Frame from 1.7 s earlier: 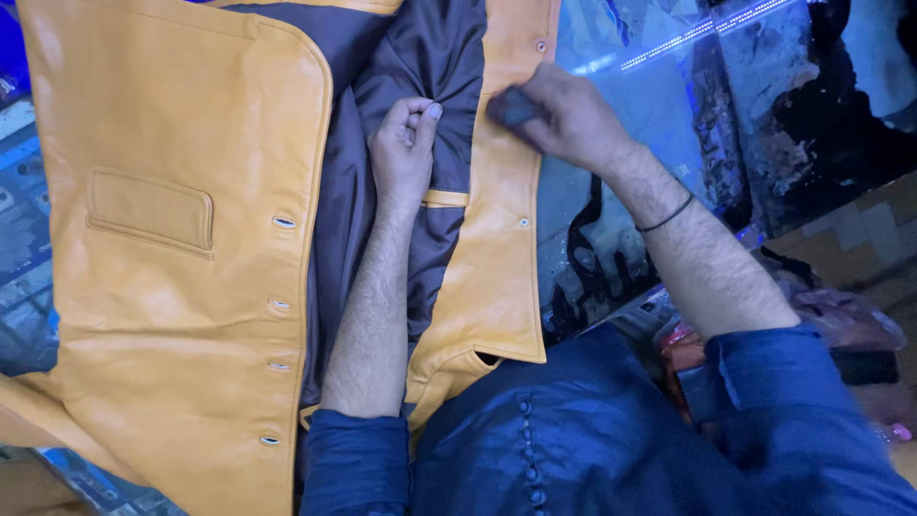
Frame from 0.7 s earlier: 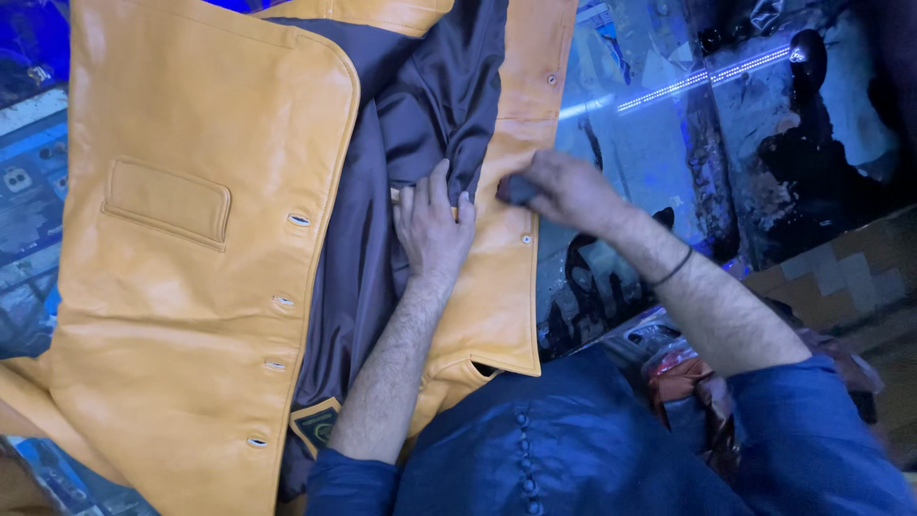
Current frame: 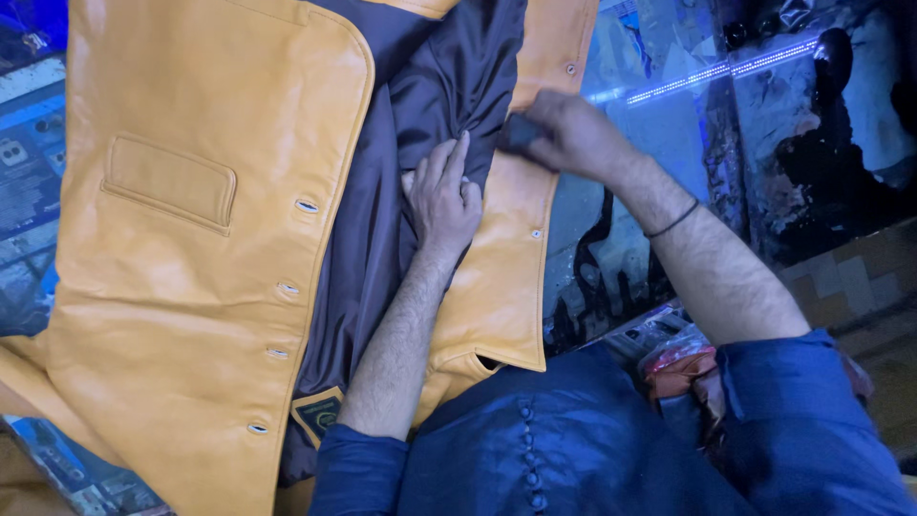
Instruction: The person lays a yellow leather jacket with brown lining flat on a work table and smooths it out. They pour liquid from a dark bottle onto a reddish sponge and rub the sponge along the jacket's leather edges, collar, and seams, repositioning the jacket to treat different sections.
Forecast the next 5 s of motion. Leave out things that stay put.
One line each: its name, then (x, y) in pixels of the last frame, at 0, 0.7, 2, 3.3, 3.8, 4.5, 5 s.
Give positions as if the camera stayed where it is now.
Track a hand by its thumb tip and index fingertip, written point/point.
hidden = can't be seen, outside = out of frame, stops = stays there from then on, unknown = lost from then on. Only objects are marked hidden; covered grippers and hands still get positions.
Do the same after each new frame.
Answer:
yellow leather jacket with brown lining: (308, 179) (310, 183) (313, 186) (319, 266) (310, 279) (303, 246) (294, 258)
reddish-brown sponge: (520, 133) (560, 192) (579, 177) (532, 375) (512, 207) (489, 245) (468, 346)
left hand: (466, 184)/(464, 135) (478, 215)/(457, 189) (504, 325)/(482, 292) (498, 380)/(484, 360) (495, 384)/(469, 358) (471, 392)/(461, 380) (421, 410)/(415, 397)
right hand: (527, 154)/(520, 129) (561, 206)/(571, 187) (583, 218)/(562, 192) (547, 336)/(522, 339) (513, 256)/(494, 236) (495, 267)/(483, 248) (502, 322)/(478, 321)

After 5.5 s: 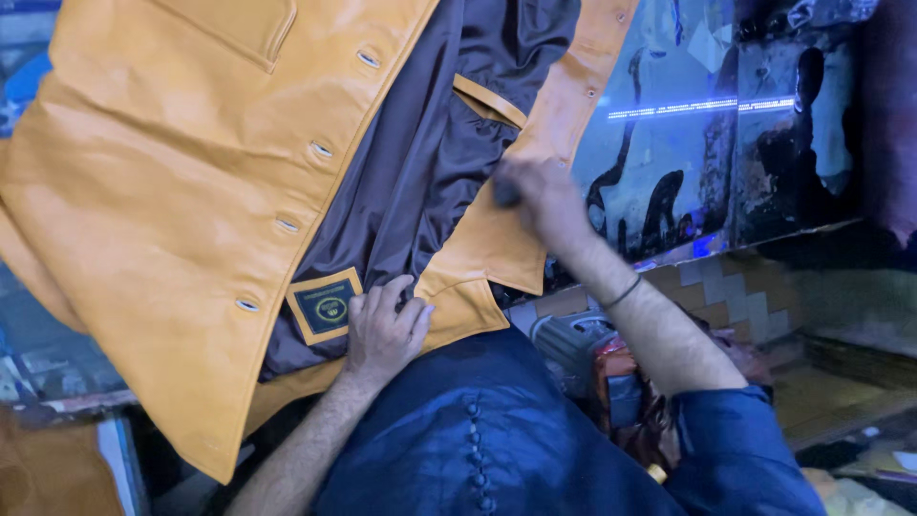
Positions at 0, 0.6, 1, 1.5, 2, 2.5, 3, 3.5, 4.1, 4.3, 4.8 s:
yellow leather jacket with brown lining: (330, 122) (327, 125) (331, 138) (328, 138) (323, 138) (320, 139) (320, 139) (325, 139) (325, 135) (325, 139) (324, 149)
reddish-brown sponge: (506, 188) (531, 262) (507, 289) (521, 286) (487, 236) (428, 320) (426, 306) (452, 287) (456, 272) (490, 253) (496, 299)
left hand: (429, 310)/(421, 301) (423, 314)/(422, 288) (418, 315)/(419, 294) (419, 307)/(412, 281) (409, 306)/(402, 273) (402, 307)/(402, 273) (387, 306)/(395, 271) (408, 299)/(403, 274) (404, 301)/(400, 277) (404, 297)/(397, 274) (431, 285)/(426, 259)
right hand: (531, 202)/(509, 174) (543, 277)/(543, 251) (522, 304)/(527, 282) (535, 301)/(541, 281) (464, 295)/(440, 278) (448, 327)/(426, 312) (442, 312)/(426, 299) (467, 291)/(447, 275) (476, 268)/(454, 255) (500, 262)/(486, 247) (495, 294)/(503, 278)

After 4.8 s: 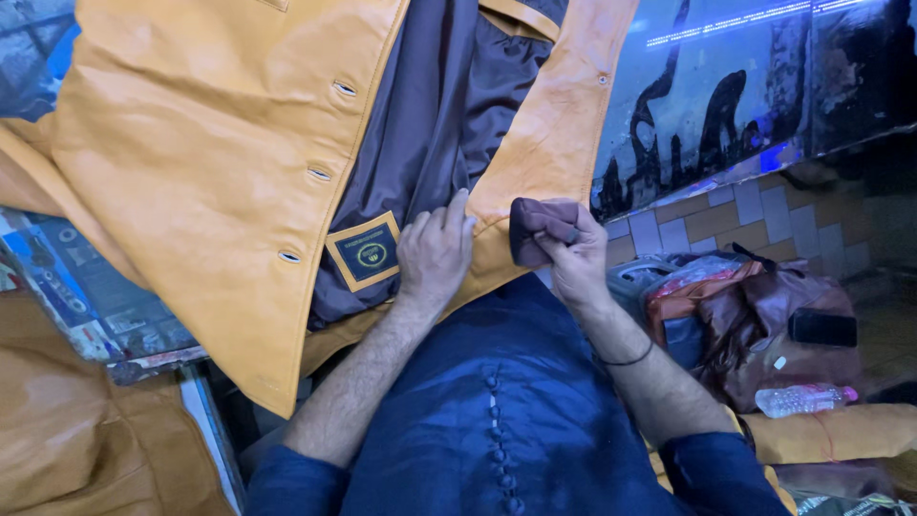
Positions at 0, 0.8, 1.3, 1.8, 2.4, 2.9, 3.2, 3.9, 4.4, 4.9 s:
yellow leather jacket with brown lining: (347, 86) (349, 94) (351, 97) (351, 69) (363, 65) (379, 68) (382, 64) (377, 72) (378, 55) (403, 50)
reddish-brown sponge: (539, 231) (486, 229) (493, 211) (599, 162) (534, 124) (611, 98) (576, 145) (591, 92) outside (559, 214)
left hand: (470, 222)/(462, 195) (455, 214)/(472, 201) (450, 208)/(465, 199) (456, 229)/(459, 211) (454, 233)/(447, 212) (457, 228)/(442, 204) (454, 226)/(440, 201) (452, 221)/(438, 196) (453, 222)/(437, 196) (441, 207)/(432, 187)
right hand: (537, 227)/(544, 207) (517, 241)/(492, 223) (513, 225)/(496, 208) (616, 187)/(599, 164) (558, 136)/(530, 112) (617, 144)/(599, 119) (597, 150)/(572, 129) (601, 105)/(573, 102) outside (560, 206)/(541, 197)

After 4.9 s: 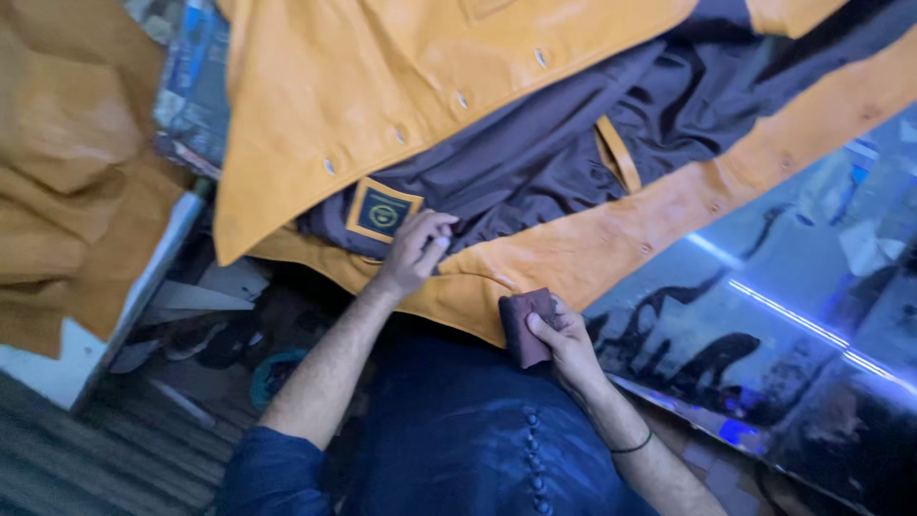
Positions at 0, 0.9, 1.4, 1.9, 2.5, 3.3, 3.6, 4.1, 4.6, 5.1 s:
yellow leather jacket with brown lining: (516, 122) (430, 89) outside (421, 20) (421, 20) outside outside (455, 77) (515, 77) (535, 76)
reddish-brown sponge: (527, 325) hidden hidden outside (677, 126) (871, 212) (787, 236) (710, 227) (711, 250) (745, 227)
left hand: (446, 239)/(453, 221) (234, 56)/(306, 78) outside (519, 335)/(543, 327) (408, 267)/(407, 240) outside (270, 28)/(312, 25) (247, 212)/(243, 209) (667, 238)/(695, 215) (639, 178)/(642, 142)

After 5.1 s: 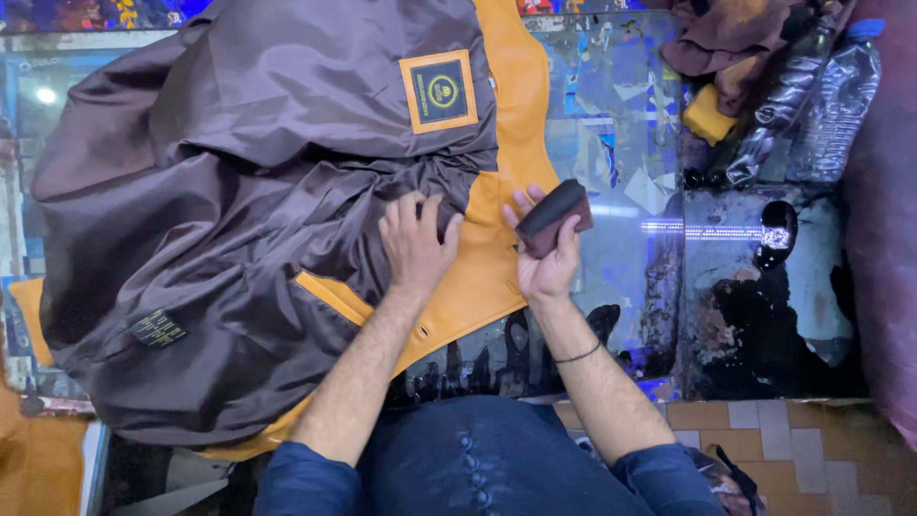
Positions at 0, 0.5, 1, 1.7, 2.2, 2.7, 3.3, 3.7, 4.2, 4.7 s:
yellow leather jacket with brown lining: (287, 208) (295, 218) (273, 190) (319, 152) (323, 154) (312, 153) (314, 151) (308, 141) (282, 164) (291, 170)
reddish-brown sponge: (555, 218) (548, 166) (540, 171) (534, 170) (535, 170) (541, 168) (544, 170) (543, 172) (561, 204) (529, 218)
left hand: (454, 220)/(438, 193) (449, 263)/(446, 259) (446, 206)/(442, 205) (452, 248)/(432, 217) (403, 177)/(411, 164) (458, 246)/(468, 209) (445, 227)/(449, 197) (464, 191)/(451, 191) (450, 182)/(445, 178) (465, 190)/(451, 167)
right hand: (576, 217)/(559, 187) (574, 160)/(563, 132) (564, 166)/(553, 143) (557, 163)/(548, 140) (556, 159)/(554, 138) (564, 156)/(562, 135) (568, 158)/(566, 135) (568, 157)/(567, 134) (585, 206)/(564, 178) (543, 214)/(550, 195)

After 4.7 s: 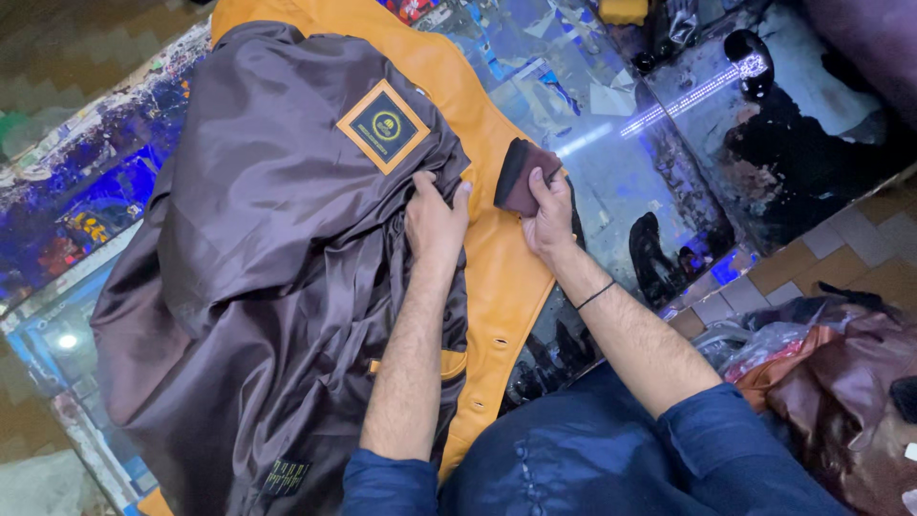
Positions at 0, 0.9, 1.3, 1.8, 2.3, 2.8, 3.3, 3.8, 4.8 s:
yellow leather jacket with brown lining: (308, 258) (306, 259) (306, 255) (318, 231) (368, 211) (379, 223) (392, 251) (388, 246) (388, 261)
reddish-brown sponge: (526, 176) (484, 187) (467, 201) (623, 247) (822, 104) (830, 87) (811, 132) (780, 162) (755, 149)
left hand: (457, 189)/(433, 177) (441, 194)/(434, 182) (437, 195)/(424, 180) (425, 192)/(413, 176) (500, 230)/(483, 206) stops
right hand: (537, 164)/(532, 146) (487, 194)/(488, 180) (478, 204)/(478, 188) (630, 240)/(634, 218) (814, 102)/(827, 90) (840, 71)/(828, 64) (813, 139)/(812, 127) (795, 159)/(780, 148) (791, 147)/(793, 132)

